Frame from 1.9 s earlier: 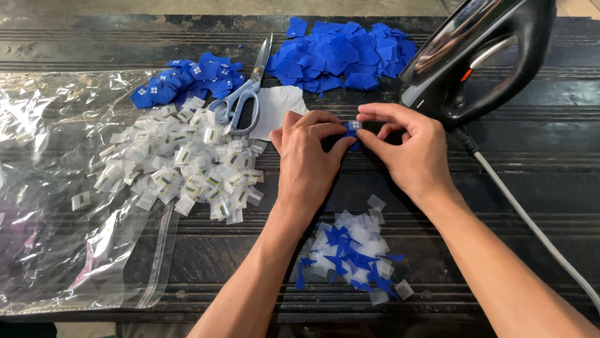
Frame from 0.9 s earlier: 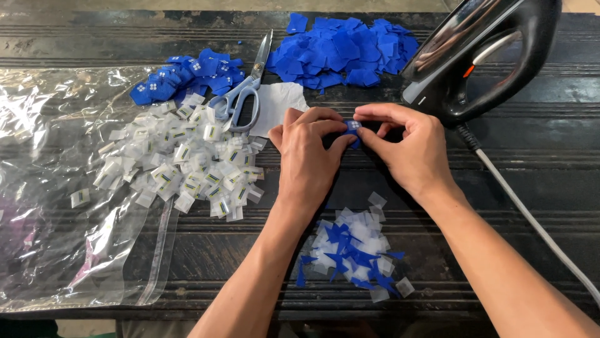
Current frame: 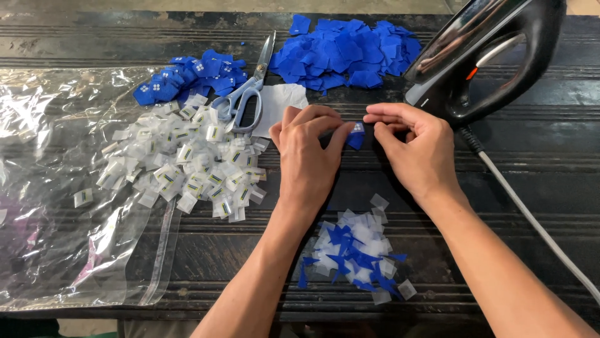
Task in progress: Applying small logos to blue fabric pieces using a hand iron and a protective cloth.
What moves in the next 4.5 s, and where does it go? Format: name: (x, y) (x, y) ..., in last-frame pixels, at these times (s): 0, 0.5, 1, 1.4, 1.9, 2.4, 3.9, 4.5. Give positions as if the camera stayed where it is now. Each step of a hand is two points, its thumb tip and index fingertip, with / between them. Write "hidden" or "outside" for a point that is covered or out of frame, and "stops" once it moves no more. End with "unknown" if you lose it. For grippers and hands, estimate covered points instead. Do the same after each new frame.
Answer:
white protective cloth: (280, 107) (280, 107) (289, 108) (333, 101) (376, 99) (367, 119) (369, 139) (376, 138)
left hand: (355, 123)/(346, 130) (306, 142)/(291, 102) (318, 127)/(303, 124) (352, 112)/(345, 110) (349, 113)/(344, 89) (343, 123)/(343, 115) (359, 147)/(343, 122) (361, 145)/(345, 119)
right hand: (378, 126)/(365, 112) (386, 127)/(369, 115) (387, 126)/(370, 114) (386, 100)/(361, 124) (396, 103)/(387, 116) (384, 116)/(388, 119) (369, 137)/(373, 122) (456, 98)/(458, 96)

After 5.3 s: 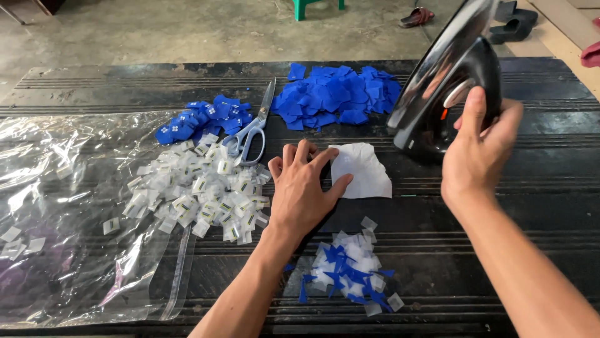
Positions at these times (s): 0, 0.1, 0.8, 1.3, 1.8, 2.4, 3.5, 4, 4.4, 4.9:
black clothes iron: (447, 89) (442, 91) (442, 166) (442, 167) (441, 165) (443, 164) (441, 81) (448, 86) (450, 97) (447, 106)
white protective cloth: (360, 171) (359, 171) (359, 173) (359, 172) (359, 173) (360, 173) (359, 171) (359, 170) (360, 175) (351, 154)
left hand: (350, 178)/(336, 155) (349, 178)/(337, 155) (354, 183)/(335, 153) (354, 182)/(335, 153) (354, 182)/(335, 153) (354, 183)/(335, 153) (352, 183)/(334, 155) (352, 182)/(336, 146) (351, 212)/(350, 176) (341, 168)/(339, 168)
right hand: (481, 93)/(481, 110) (477, 85)/(482, 104) (396, 136)/(451, 142) (394, 138)/(452, 143) (393, 136)/(451, 139) (396, 134)/(452, 139) (483, 44)/(487, 77) (509, 65)/(487, 84) (512, 87)/(491, 98) (402, 149)/(408, 152)

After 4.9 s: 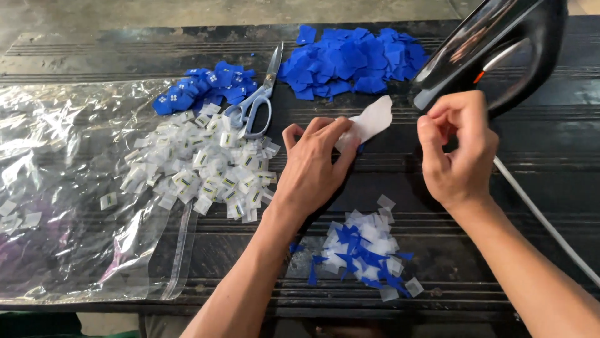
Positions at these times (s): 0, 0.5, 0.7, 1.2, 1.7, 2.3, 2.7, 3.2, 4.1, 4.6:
white protective cloth: (367, 123) (358, 117) (358, 114) (354, 112) (337, 103) (303, 105) (304, 113) (301, 106) (301, 119) (299, 114)
left hand: (356, 139)/(352, 139) (349, 135)/(346, 125) (341, 131)/(340, 122) (333, 126)/(334, 122) (316, 120)/(316, 112) (302, 131)/(304, 109) (295, 134)/(301, 114) (282, 127)/(289, 115) (323, 128)/(294, 109) (324, 128)/(288, 110)
right hand: (428, 116)/(435, 120) (370, 152)/(367, 148) (369, 154)/(365, 150) (374, 155)/(365, 156) (373, 153)/(363, 155) stops

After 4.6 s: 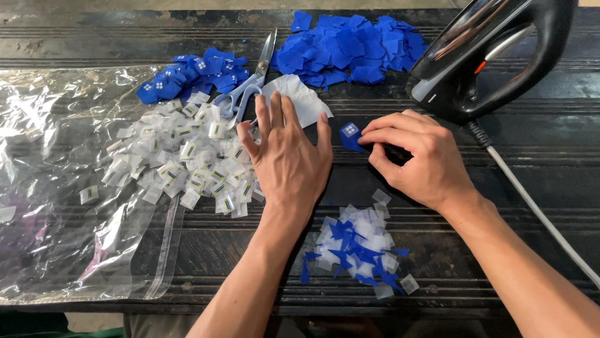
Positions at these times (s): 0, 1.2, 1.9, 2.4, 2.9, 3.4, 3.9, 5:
left hand: (322, 118)/(284, 98) (323, 111)/(278, 91) (341, 125)/(335, 107) (355, 144)/(344, 126) (352, 133)/(352, 105) (351, 133)/(344, 104) stops
right hand: (372, 141)/(362, 142) (371, 142)/(362, 142) (371, 139)/(363, 139) (358, 127)/(359, 121) (362, 126)/(364, 126) (362, 127)/(362, 127) (360, 125)/(363, 125) (367, 121)/(374, 107)

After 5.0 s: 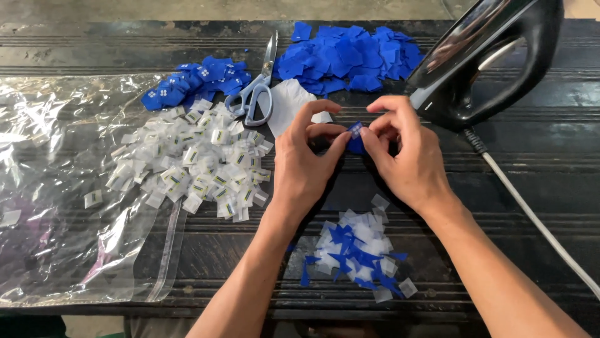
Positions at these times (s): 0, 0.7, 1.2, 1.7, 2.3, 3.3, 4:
small clear logo transfer film: (356, 130) (356, 130) (358, 132) (361, 198) hidden hidden hidden
left hand: (347, 138)/(339, 111) (346, 137)/(340, 110) (345, 139)/(341, 110) (338, 131)/(332, 111) (336, 132)/(335, 118) (210, 84)/(218, 75) (331, 112)/(330, 118)
right hand: (363, 128)/(370, 114) (351, 141)/(361, 135) (360, 133)/(366, 131) (364, 195)/(366, 196) (363, 196)/(374, 209) (376, 136)/(375, 164) (366, 132)/(364, 155)

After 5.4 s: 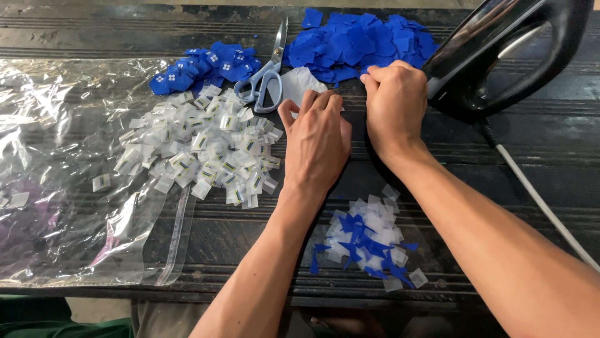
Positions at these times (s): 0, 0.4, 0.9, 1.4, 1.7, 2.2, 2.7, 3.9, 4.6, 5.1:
plain blue fabric piece: hidden hidden (373, 74) (369, 100) (369, 103) (370, 123) (367, 123) stops
plain blue fabric piece: hidden hidden hidden hidden (366, 96) (358, 91) (352, 86) stops
small clear logo transfer film: hidden hidden hidden hidden hidden hidden hidden hidden (262, 125) (354, 105)
left hand: (334, 120)/(340, 117) (338, 121)/(341, 113) (338, 120)/(341, 113) (338, 123)/(346, 102) (341, 131)/(351, 105) (338, 128)/(347, 87) (343, 127)/(343, 95) (341, 118)/(351, 112) (266, 135)/(256, 126) (364, 109)/(357, 99)
right hand: (365, 76)/(370, 66) (368, 74)/(372, 69) (364, 81)/(372, 72) (364, 111)/(372, 98) (366, 116)/(372, 106) (381, 125)/(374, 113) (375, 129)/(370, 112) (384, 124)/(375, 119) (384, 123)/(377, 121) (380, 115)/(376, 114)

